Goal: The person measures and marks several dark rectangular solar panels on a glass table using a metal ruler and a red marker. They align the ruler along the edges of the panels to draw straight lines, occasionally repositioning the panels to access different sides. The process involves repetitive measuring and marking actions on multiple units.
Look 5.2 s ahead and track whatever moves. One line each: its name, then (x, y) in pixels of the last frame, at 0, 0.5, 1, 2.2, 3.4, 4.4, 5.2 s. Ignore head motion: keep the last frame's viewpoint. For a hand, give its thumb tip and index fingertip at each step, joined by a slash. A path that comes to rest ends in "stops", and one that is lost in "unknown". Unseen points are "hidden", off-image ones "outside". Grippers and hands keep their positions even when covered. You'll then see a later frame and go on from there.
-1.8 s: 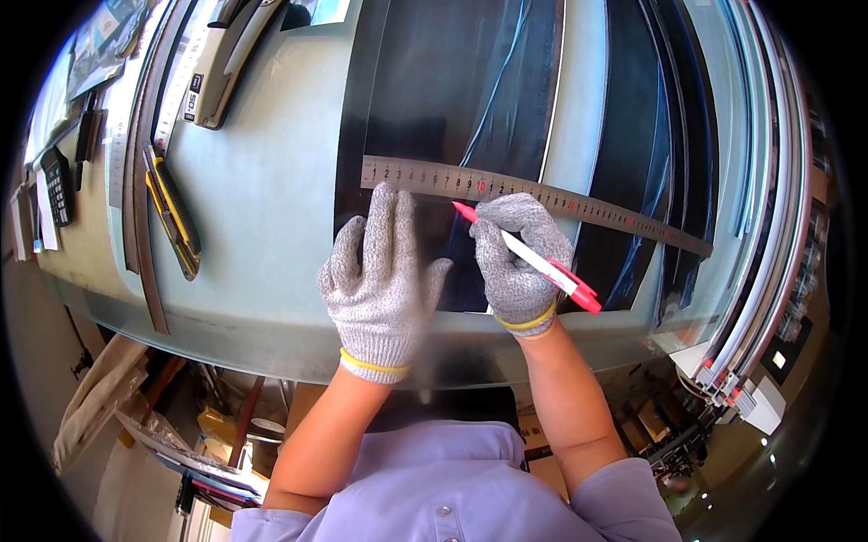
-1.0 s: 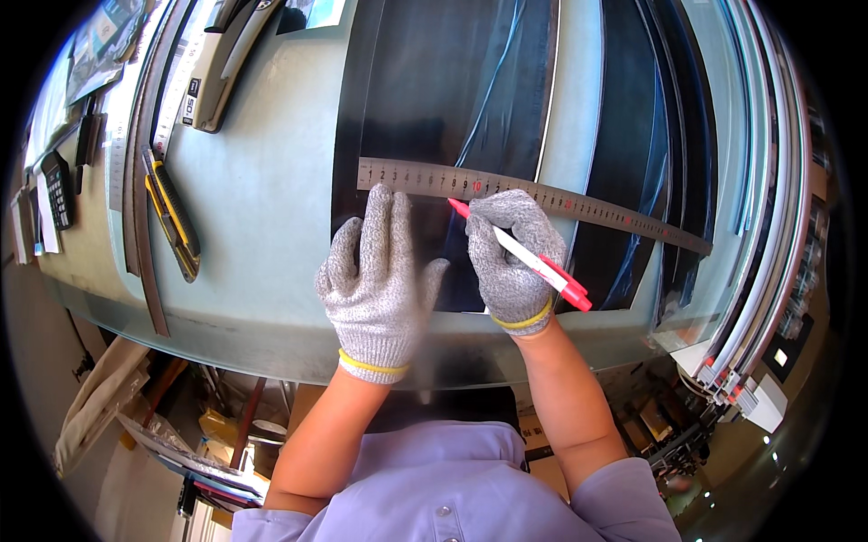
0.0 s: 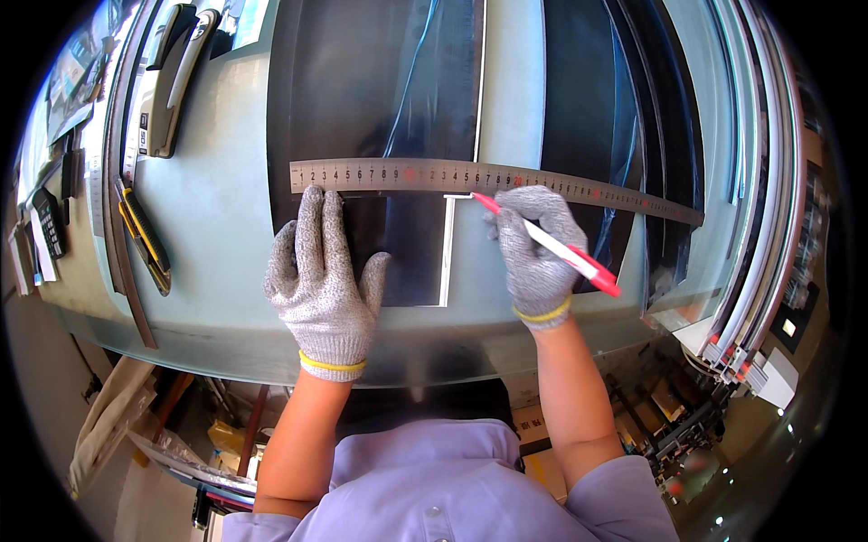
metal ruler: (515, 180) (516, 181) (487, 253) (473, 287) (473, 284) (492, 298) (639, 270)
red and white pen: (547, 241) (548, 235) (507, 275) (545, 294) (544, 292) (517, 321) (661, 272)
left hand: (371, 254)/(330, 198) (368, 252)/(328, 196) (302, 264)/(297, 240) (295, 277)/(291, 267) (289, 267)/(283, 253) (266, 288)/(264, 279) (520, 268)/(522, 259)
right hand: (493, 211)/(498, 210) (502, 201)/(516, 172) (499, 252)/(491, 243) (507, 272)/(524, 261) (503, 266)/(524, 253) (481, 299)/(506, 292) (638, 255)/(650, 252)

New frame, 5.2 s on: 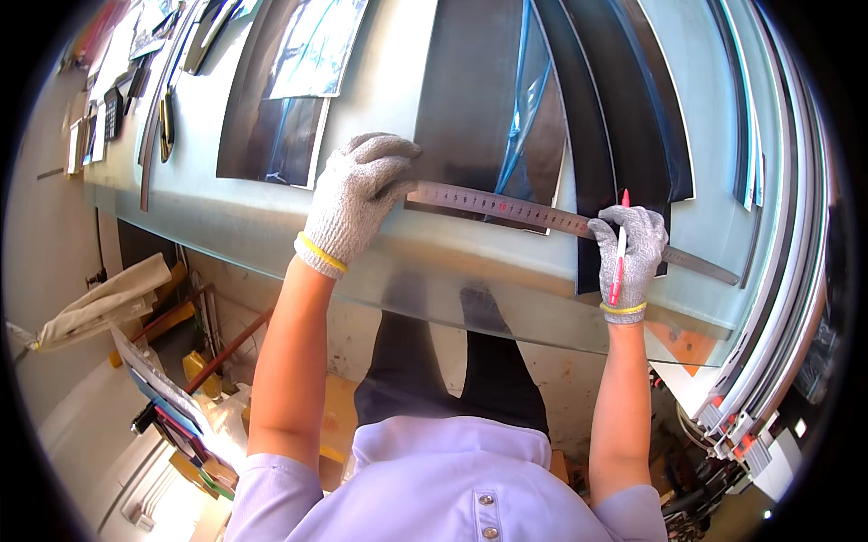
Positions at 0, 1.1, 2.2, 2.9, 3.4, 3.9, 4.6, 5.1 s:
metal ruler: (575, 225) (568, 220) (707, 231) (622, 257) (632, 218) (620, 212) stops
red and white pen: (621, 248) (624, 247) (728, 280) (652, 275) (670, 240) (664, 235) stops
long dark panel with blue film: (586, 115) (586, 115) (598, 132) (473, 87) (468, 97) stops
shorter dark panel with blue film: (637, 81) (637, 81) (635, 75) (552, 114) stops
left hand: (407, 184)/(408, 173) (407, 188)/(405, 176) (613, 268)/(642, 212) (453, 236)/(434, 178) (473, 172)/(476, 163) (469, 179)/(474, 167) (473, 177)/(475, 165) (463, 178)/(469, 163)
right hand: (589, 222)/(605, 218) (589, 219)/(607, 213) (715, 245)/(718, 248) (625, 253)/(640, 253) (642, 215)/(654, 217) (637, 211)/(649, 204) stops

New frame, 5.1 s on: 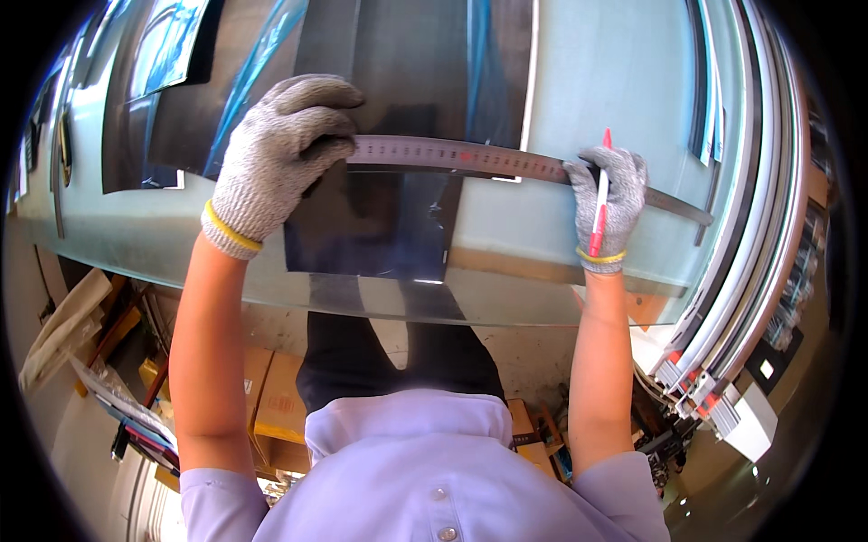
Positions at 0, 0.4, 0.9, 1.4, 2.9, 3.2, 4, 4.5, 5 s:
metal ruler: (547, 168) (547, 168) (544, 168) (546, 167) (470, 259) (508, 244) (469, 266) stops
red and white pen: (602, 194) (599, 191) (607, 193) (605, 192) (556, 273) (558, 278) (549, 284) (555, 282) (547, 288)
left hand: (339, 145)/(343, 127) (339, 143)/(340, 127) (347, 142)/(351, 127) (348, 139)/(353, 117) (282, 230)/(282, 218) (280, 282)/(274, 268) (289, 242)/(297, 227) (301, 238)/(295, 229) (292, 236)/(290, 227)
right hand: (569, 163)/(584, 157) (564, 161)/(582, 153) (569, 162)/(588, 156) (571, 160)/(589, 153) (525, 244)/(540, 241) (530, 246)/(541, 245) (518, 253)/(530, 253) (526, 250)/(537, 248) (516, 251)/(531, 252)

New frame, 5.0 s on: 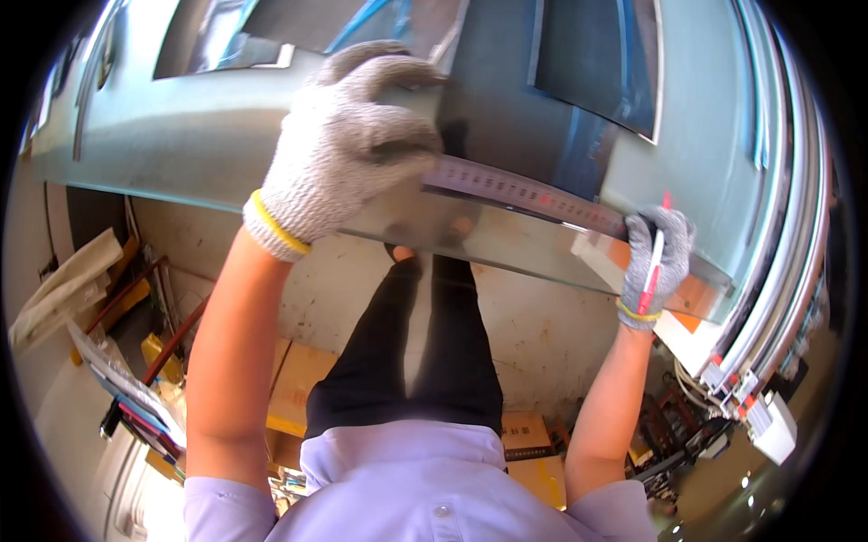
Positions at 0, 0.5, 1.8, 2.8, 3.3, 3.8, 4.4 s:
metal ruler: (604, 221) (595, 218) (666, 205) (678, 199) stops
red and white pen: (656, 255) (651, 252) (696, 235) (639, 162) (569, 126) (574, 120) (605, 121)
long dark panel with blue film: (495, 68) (495, 68) outside outside outside outside outside
shorter dark panel with blue film: (599, 51) (599, 51) (599, 51) outside (667, 12) stops
right hand: (625, 218)/(643, 217) (614, 214)/(637, 216) (683, 207)/(690, 211) (617, 143)/(622, 107) (566, 129)/(551, 89) (566, 122)/(556, 78) (576, 108)/(586, 69)

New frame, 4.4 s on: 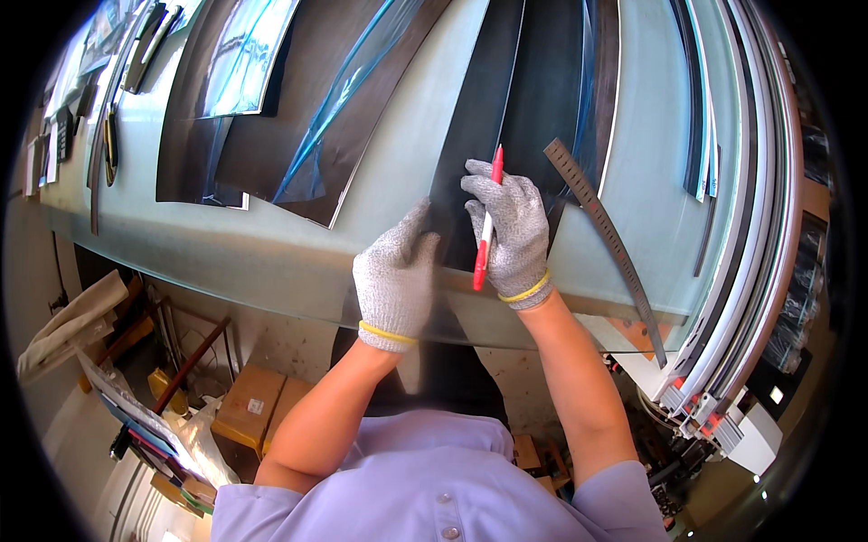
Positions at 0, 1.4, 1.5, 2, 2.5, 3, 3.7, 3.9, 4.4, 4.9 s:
red and white pen: (488, 220) (591, 267) stops
black marker: hidden hidden hidden hidden hidden hidden hidden hidden (54, 124) (91, 97)
long dark panel with blue film: (481, 115) (478, 130) (482, 133) (481, 125) (481, 118) (483, 125) outside stops
left hand: (430, 235)/(421, 201) (420, 226)/(416, 200) (422, 226)/(417, 202) (420, 237)/(399, 194) (409, 285)/(419, 245) (421, 272)/(441, 234) (373, 255)/(373, 231) (358, 259)/(359, 246) (121, 215)/(121, 210) (111, 107)/(104, 111)
right hand: (468, 207)/(468, 179) (542, 270)/(540, 243) (504, 259)/(496, 232) (480, 247)/(465, 193) (484, 244)/(447, 178) (483, 247)/(450, 177) (496, 263)/(494, 215) (483, 295)/(489, 287) (371, 266)/(381, 264) (347, 259)/(355, 260)

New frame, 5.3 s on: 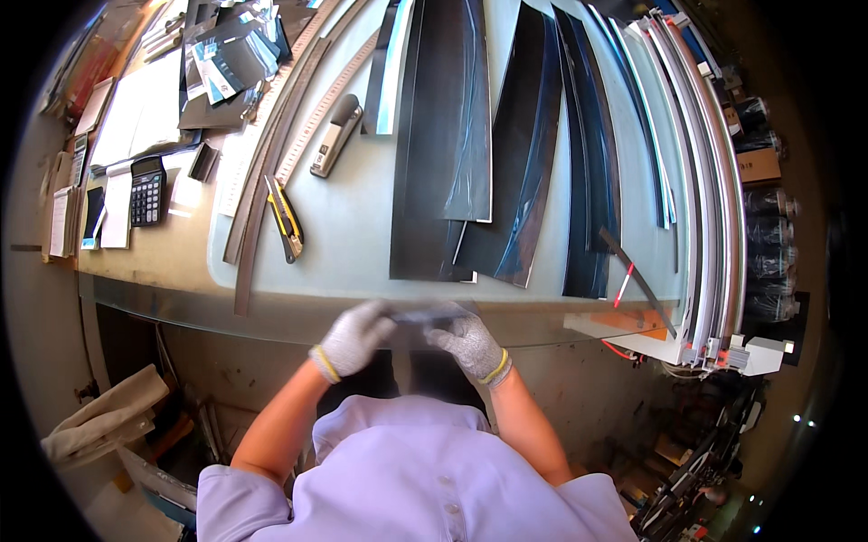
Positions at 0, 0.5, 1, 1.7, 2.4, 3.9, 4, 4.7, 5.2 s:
black marker: (427, 314) (487, 227) (454, 211) (454, 277) (519, 277) (628, 253) (636, 261) (624, 298) (635, 307)
left hand: (386, 317)/(388, 311) (412, 257)/(409, 245) (412, 251)/(408, 238) (406, 245)/(406, 230) (397, 242)/(400, 227) (534, 319)/(540, 303) (536, 318)/(543, 303) (539, 317)/(545, 301) (551, 319)/(551, 308)
right hand: (436, 325)/(427, 311) (463, 219)/(460, 213) (435, 208)/(438, 203) (423, 280)/(428, 272) (487, 272)/(491, 265) (596, 246)/(596, 244) (602, 252)/(600, 251) (574, 292)/(577, 288) (588, 304)/(588, 300)

